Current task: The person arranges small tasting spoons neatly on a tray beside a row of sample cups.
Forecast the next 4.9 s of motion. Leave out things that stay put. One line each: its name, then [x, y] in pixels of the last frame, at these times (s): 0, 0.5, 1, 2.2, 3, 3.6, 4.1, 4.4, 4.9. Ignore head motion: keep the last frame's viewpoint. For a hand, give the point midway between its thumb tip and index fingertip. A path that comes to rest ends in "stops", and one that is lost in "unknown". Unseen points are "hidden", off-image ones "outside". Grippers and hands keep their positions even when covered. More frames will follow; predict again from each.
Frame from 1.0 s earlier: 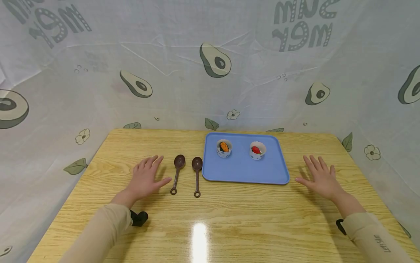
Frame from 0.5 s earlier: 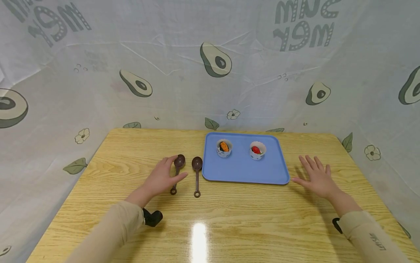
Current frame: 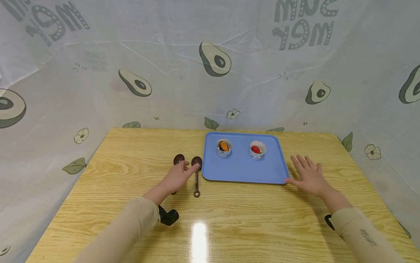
dark brown spoon: [197, 175] [197, 175] [197, 175] [196, 173] [200, 168] [209, 166] [216, 163] [220, 162] [229, 157]
left hand: [188, 163] [191, 170] [192, 174] [191, 174] [197, 169] [205, 167] [212, 164] [216, 162] [225, 158]
right hand: [283, 168] [276, 169] [273, 172] unknown

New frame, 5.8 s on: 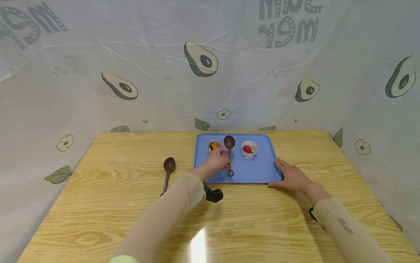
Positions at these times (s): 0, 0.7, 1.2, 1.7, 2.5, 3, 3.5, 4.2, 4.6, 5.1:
left hand: [226, 156] [227, 160] [227, 162] [226, 163] [226, 163] [225, 163] [223, 161] [193, 156] [173, 156] [158, 166]

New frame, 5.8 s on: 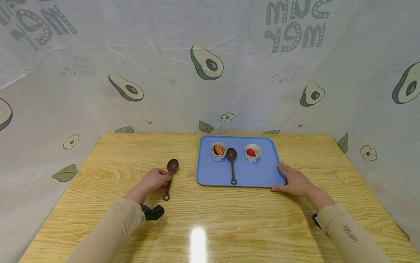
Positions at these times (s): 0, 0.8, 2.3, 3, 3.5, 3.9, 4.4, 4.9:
dark brown spoon: [171, 178] [173, 178] [184, 168] [195, 162] [210, 159] [223, 156] [238, 155] [250, 155]
left hand: [166, 177] [169, 178] [181, 167] [192, 163] [207, 159] [219, 156] [235, 155] [246, 156]

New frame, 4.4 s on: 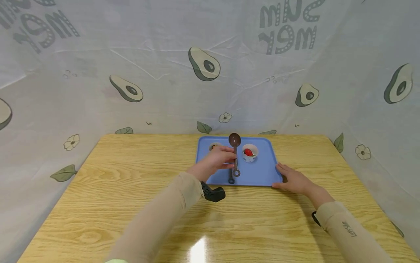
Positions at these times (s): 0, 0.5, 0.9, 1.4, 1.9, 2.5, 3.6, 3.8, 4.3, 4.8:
dark brown spoon: [236, 153] [247, 153] [254, 156] [261, 158] [264, 162] [266, 166] stops
left hand: [232, 153] [243, 155] [250, 156] [257, 158] [259, 163] [260, 169] stops

